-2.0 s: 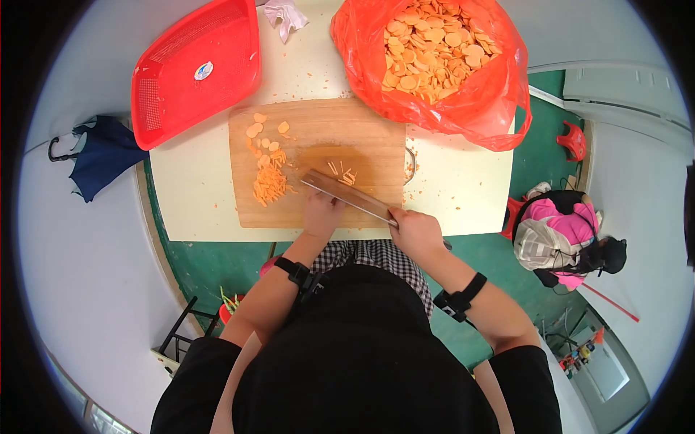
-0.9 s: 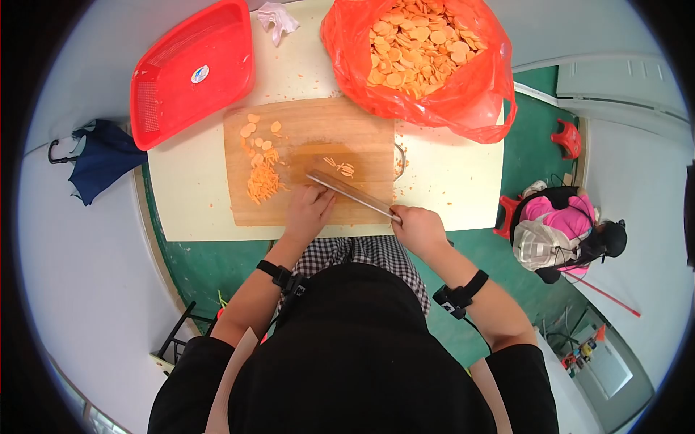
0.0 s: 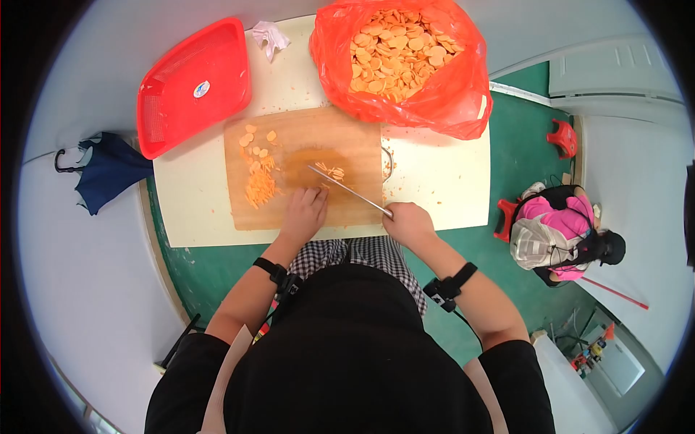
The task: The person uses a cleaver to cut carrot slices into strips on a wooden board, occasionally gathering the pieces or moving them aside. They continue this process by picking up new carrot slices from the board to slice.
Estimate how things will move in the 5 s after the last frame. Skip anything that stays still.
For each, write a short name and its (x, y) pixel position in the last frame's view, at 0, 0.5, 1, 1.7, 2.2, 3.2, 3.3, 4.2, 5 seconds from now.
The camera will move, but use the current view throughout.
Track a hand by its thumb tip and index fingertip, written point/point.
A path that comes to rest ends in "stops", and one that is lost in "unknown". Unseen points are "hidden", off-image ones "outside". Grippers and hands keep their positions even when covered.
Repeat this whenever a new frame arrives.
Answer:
steel cleaver: (354, 193) (398, 191) (374, 193) (365, 192) (364, 189) (352, 201) (352, 200) (340, 197) (337, 197)
stack of carrot slices: (245, 139) (245, 139) (245, 139) (246, 138) (325, 184) stops
left hand: (324, 203)/(325, 189) (339, 190)/(332, 160) (267, 181)/(258, 162) (251, 139)/(247, 137) (326, 185)/(328, 178) (318, 199)/(320, 196) stops
right hand: (387, 215)/(390, 219) (424, 228)/(423, 230) (401, 228)/(402, 230) (388, 231)/(390, 232) (389, 223)/(390, 224) (389, 227)/(390, 216) (390, 227)/(391, 217) (377, 221)/(378, 214) (376, 224)/(378, 215)

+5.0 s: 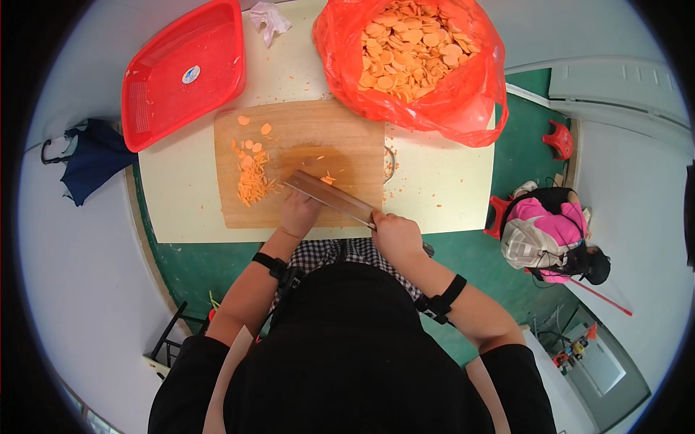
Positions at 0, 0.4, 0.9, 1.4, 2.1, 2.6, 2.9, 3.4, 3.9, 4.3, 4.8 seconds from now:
steel cleaver: (337, 199) (336, 197) (326, 193) (308, 184) (325, 191) (331, 197) stops
right hand: (377, 228)/(379, 219) (376, 226)/(378, 220) (368, 221)/(372, 219) (350, 205)/(351, 202) (365, 219)/(369, 215) (371, 223)/(377, 220) (372, 221)/(376, 218) (370, 223)/(373, 217) (376, 226)/(379, 223) (375, 226)/(378, 223) (368, 225)/(374, 222)

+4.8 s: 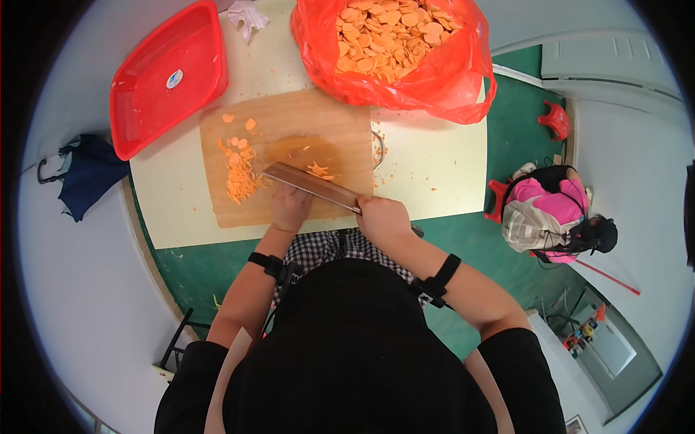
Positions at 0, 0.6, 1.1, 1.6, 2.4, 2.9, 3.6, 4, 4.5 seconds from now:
right hand: (360, 213)/(366, 209) (361, 212)/(366, 209) (355, 200)/(356, 197) (353, 201)/(356, 198) (369, 220)/(372, 211) (355, 209)/(356, 200) (363, 214)/(368, 210) (364, 215)/(365, 206) (355, 209)/(357, 204)

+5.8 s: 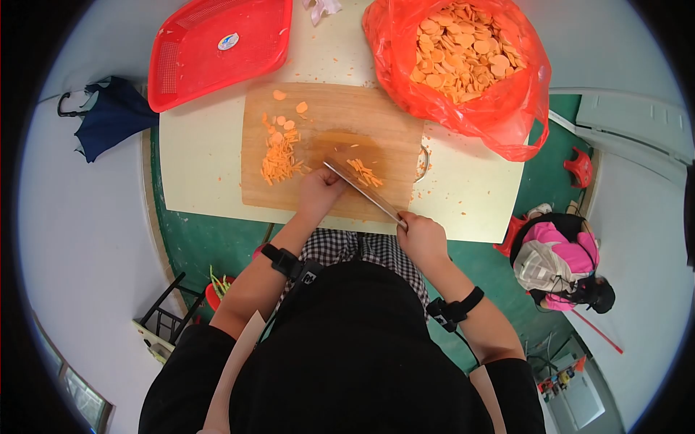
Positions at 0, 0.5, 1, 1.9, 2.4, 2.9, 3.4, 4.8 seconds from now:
steel cleaver: (367, 194) (385, 186) (385, 187) (387, 191) (377, 197) (382, 192) (374, 192) (368, 189)
left hand: (345, 181)/(340, 183) (345, 179)/(341, 173) (346, 181)/(350, 172) (345, 182)/(349, 174) (346, 184)/(348, 179) (347, 183)/(348, 178) (346, 184)/(347, 178) (270, 137)/(268, 115)
right hand: (400, 224)/(402, 220) (413, 222)/(414, 217) (413, 224)/(413, 220) (414, 228)/(414, 223) (410, 232)/(414, 227) (409, 226)/(410, 220) (402, 225)/(405, 224) (407, 230)/(415, 209)

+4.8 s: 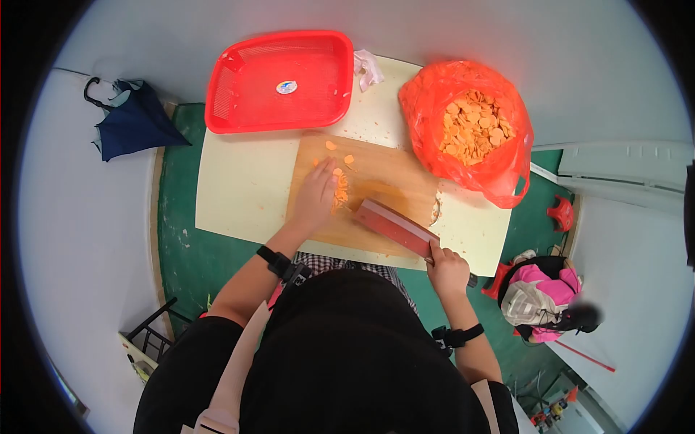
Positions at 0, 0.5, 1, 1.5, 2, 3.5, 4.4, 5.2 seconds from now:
steel cleaver: (400, 228) (363, 226) (409, 225) (412, 228) (412, 229) (409, 226) (411, 222) (405, 228)
stack of small carrot slices: (337, 171) (337, 171) (337, 171) (333, 168) (341, 173) (386, 210) stops
left hand: (337, 179)/(332, 161) (336, 195)/(340, 200) (323, 182)/(326, 177) (327, 168)/(331, 161) (335, 175)/(342, 171) (386, 215)/(383, 208) (385, 207)/(382, 206) (380, 211)/(380, 203)
right hand: (428, 259)/(435, 243) (402, 247)/(400, 226) (425, 262)/(429, 256) (426, 264)/(427, 262) (424, 265)/(425, 262) (429, 251)/(431, 248) (430, 247)/(429, 244) (432, 259)/(434, 243)

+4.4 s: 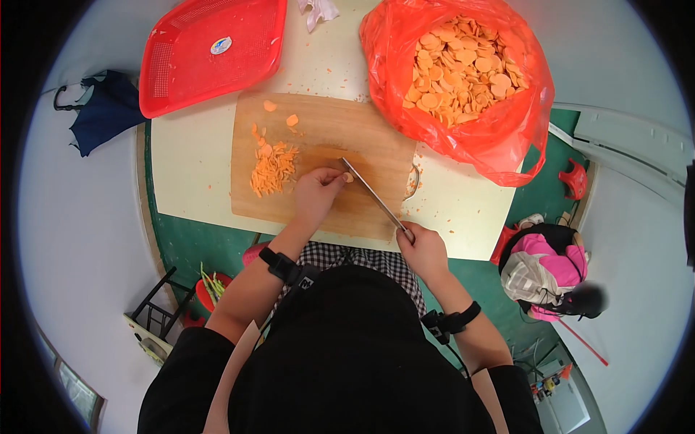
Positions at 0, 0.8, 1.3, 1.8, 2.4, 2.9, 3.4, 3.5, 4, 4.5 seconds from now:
steel cleaver: (377, 197) (369, 206) (366, 205) (367, 204) (362, 197) (363, 202) (361, 197) (354, 189) (359, 200) (351, 190)
right hand: (400, 232)/(402, 226) (404, 246)/(407, 226) (403, 245)/(407, 228) (402, 242)/(406, 227) (398, 233)/(402, 219) (401, 238)/(404, 223) (396, 232)/(402, 222) (389, 223)/(394, 213) (395, 235)/(401, 220) (388, 225)/(391, 213)

